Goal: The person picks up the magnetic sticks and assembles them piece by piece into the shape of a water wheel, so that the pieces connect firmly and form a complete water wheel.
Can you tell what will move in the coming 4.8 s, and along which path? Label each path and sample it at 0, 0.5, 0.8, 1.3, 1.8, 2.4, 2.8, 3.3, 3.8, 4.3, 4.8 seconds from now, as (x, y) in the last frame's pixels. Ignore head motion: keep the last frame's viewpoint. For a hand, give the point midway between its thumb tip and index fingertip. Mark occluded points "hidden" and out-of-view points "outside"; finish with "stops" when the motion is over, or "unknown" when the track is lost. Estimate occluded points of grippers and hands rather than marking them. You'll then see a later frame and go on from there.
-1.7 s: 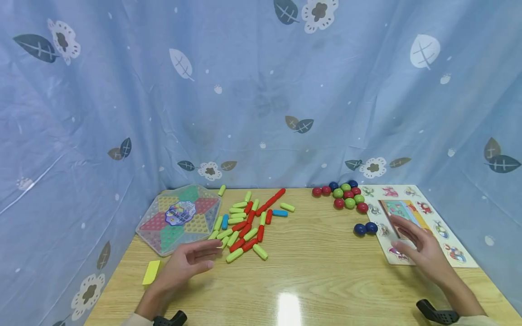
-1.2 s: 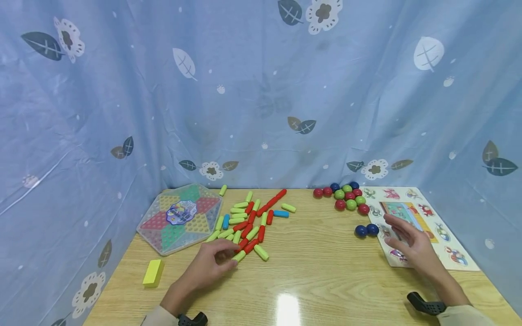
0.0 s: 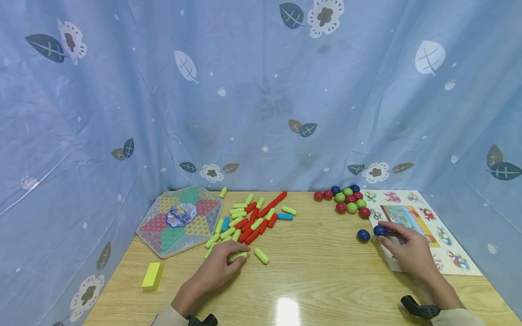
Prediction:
dark blue magnetic ball: (380, 232) (343, 254) (312, 255) (298, 266) (296, 266) (296, 264) (299, 268) stops
lime green magnetic stick: (238, 256) (264, 266) (273, 257) (279, 265) (281, 268) (286, 272) (291, 284) (294, 285) stops
lime green magnetic stick: (261, 255) (261, 255) (261, 255) (261, 255) (261, 255) (261, 255) (261, 255) (263, 244) (284, 264) (286, 266) (287, 268)
left hand: (250, 256) (274, 268) (281, 258) (289, 265) (289, 269) (290, 271) (269, 251) (265, 251) (285, 271) (287, 275) (287, 276)
right hand: (381, 232) (346, 255) (315, 256) (299, 266) stops

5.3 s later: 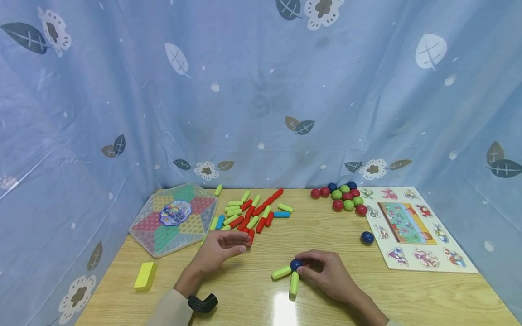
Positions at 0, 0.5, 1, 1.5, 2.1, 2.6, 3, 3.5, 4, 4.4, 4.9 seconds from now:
lime green magnetic stick: (294, 283) (294, 284) (294, 284) (299, 285) (305, 283) (309, 282) (312, 281) (312, 281) (312, 282) (312, 282) (315, 278)
lime green magnetic stick: (281, 273) (281, 273) (282, 274) (284, 278) (288, 279) (293, 280) (295, 282) (295, 282) (296, 282) (296, 283) (301, 283)
red magnetic stick: (250, 237) (250, 236) (261, 250) (283, 262) (282, 266) (283, 266) (286, 269) (285, 269) (285, 269) (286, 269) (288, 274)
red magnetic stick: (241, 234) (241, 234) (241, 234) (241, 234) (241, 234) (241, 234) (241, 234) (241, 234) (242, 236) (242, 237) (267, 252)
left hand: (249, 244) (254, 243) (263, 252) (282, 259) (285, 268) (286, 267) (283, 266) (244, 238) (251, 236) (250, 236) (274, 255)

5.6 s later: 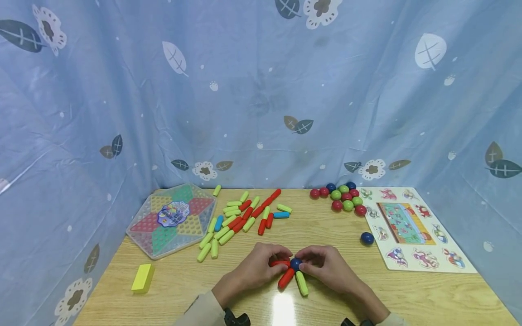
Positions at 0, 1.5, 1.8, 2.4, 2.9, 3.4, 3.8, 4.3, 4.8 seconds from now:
lime green magnetic stick: hidden (313, 267) (313, 266) (313, 266) (313, 265) (312, 264) (306, 255) (302, 251) (301, 252)
lime green magnetic stick: (302, 283) (309, 284) (308, 284) (309, 284) (309, 283) (312, 283) (311, 274) (309, 266) (310, 266)
red magnetic stick: (286, 279) (293, 284) (293, 284) (293, 284) (294, 284) (298, 287) (301, 283) stops
red magnetic stick: (281, 264) (282, 270) (282, 271) (282, 271) (282, 270) (284, 277) (285, 279) (287, 281) (288, 283)
red magnetic stick: (262, 227) (262, 227) (263, 228) (261, 235) (260, 241) (282, 261) (279, 263) (279, 266) (279, 272)
left hand: (293, 264) (265, 229) (270, 230) (254, 236) (269, 241) (292, 263) (290, 264) (290, 268) (280, 266)

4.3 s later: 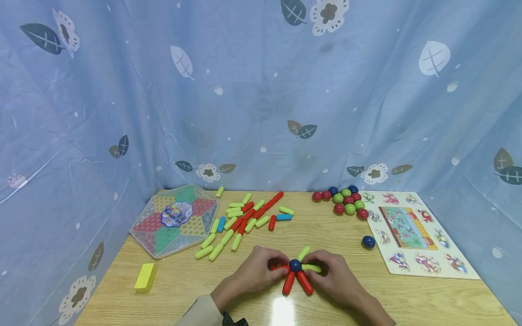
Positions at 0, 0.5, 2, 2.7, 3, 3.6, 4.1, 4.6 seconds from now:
dark blue magnetic ball: (295, 266) (295, 267) (294, 268) (290, 267) (289, 265) (282, 260) (285, 260) hidden
dark blue magnetic ball: (369, 242) (369, 242) (369, 242) (369, 242) (369, 242) (369, 242) (349, 247) (318, 260)
lime green magnetic stick: (303, 254) (303, 255) (300, 255) (292, 253) (290, 250) (278, 245) hidden hidden
lime green magnetic stick: (311, 268) (312, 268) (311, 268) (303, 264) (301, 260) (291, 249) (291, 249) (288, 244)
red magnetic stick: (304, 283) (305, 283) (306, 284) (304, 279) (304, 275) (297, 263) stops
red magnetic stick: (281, 268) (281, 274) (280, 277) (278, 280) (279, 279) (275, 277) (277, 276) (274, 283)
lime green magnetic stick: (237, 242) (237, 242) (250, 246) (277, 263) (276, 261) (266, 260) hidden hidden
left hand: (292, 270) (282, 268) (258, 246) (283, 263) (284, 264) (275, 263) (290, 257) (294, 265)
right hand: (305, 270) (305, 270) (303, 271) (298, 266) (298, 262) (368, 238) (349, 248) (320, 260)

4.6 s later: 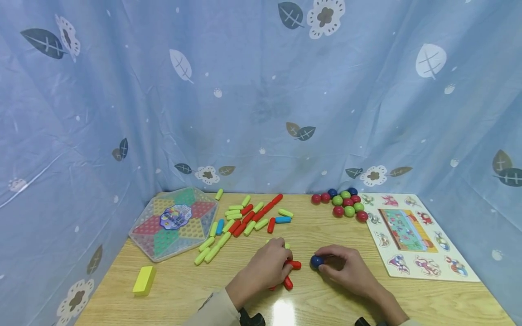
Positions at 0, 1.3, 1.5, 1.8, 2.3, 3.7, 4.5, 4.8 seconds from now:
dark blue magnetic ball: hidden (275, 264) (276, 266) hidden hidden (273, 268) (276, 271) (277, 274)
dark blue magnetic ball: (316, 263) (305, 278) (302, 292) (289, 302) (283, 303) (267, 307) (250, 299) (251, 301)
lime green magnetic stick: hidden hidden (281, 250) (286, 254) (286, 257) (288, 267) (289, 280) (291, 282)
lime green magnetic stick: (287, 246) (288, 257) (290, 264) (289, 271) (289, 273) (284, 281) (278, 292) (279, 293)
red magnetic stick: (294, 264) (290, 272) (289, 279) (282, 287) (279, 289) (270, 288) hidden hidden
red magnetic stick: (287, 283) (279, 285) (274, 288) hidden hidden hidden hidden hidden
red magnetic ball: (361, 216) (361, 216) (361, 216) (362, 217) (347, 235) (298, 295) (281, 310) (282, 311)
left hand: (293, 267) (286, 264) (287, 267) (285, 268) (290, 274) (281, 271) (285, 275) (290, 281)
right hand: (319, 263) (340, 239) (366, 219) (366, 213) (349, 235) (304, 290) (362, 212) (356, 206)

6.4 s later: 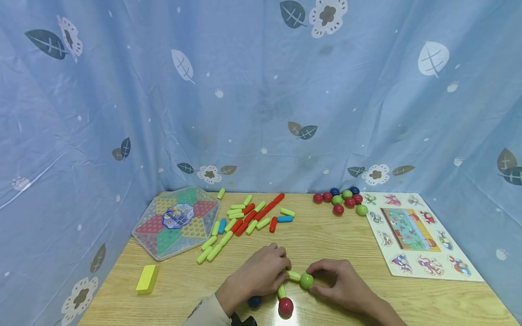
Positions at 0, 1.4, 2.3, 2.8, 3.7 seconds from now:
dark blue magnetic ball: (255, 301) hidden hidden (241, 266) hidden
lime green magnetic stick: (294, 276) (284, 291) (277, 289) (278, 292) (276, 288)
lime green magnetic stick: (281, 291) (267, 293) hidden hidden hidden
red magnetic ball: (285, 307) (258, 309) (250, 297) hidden hidden
green magnetic ball: (307, 281) (293, 311) (281, 309) (281, 308) (277, 308)
red magnetic ball: (338, 209) (338, 209) (330, 218) (312, 264) (306, 279)
right hand: (310, 283) (355, 216) (334, 217) (315, 266) (308, 281)

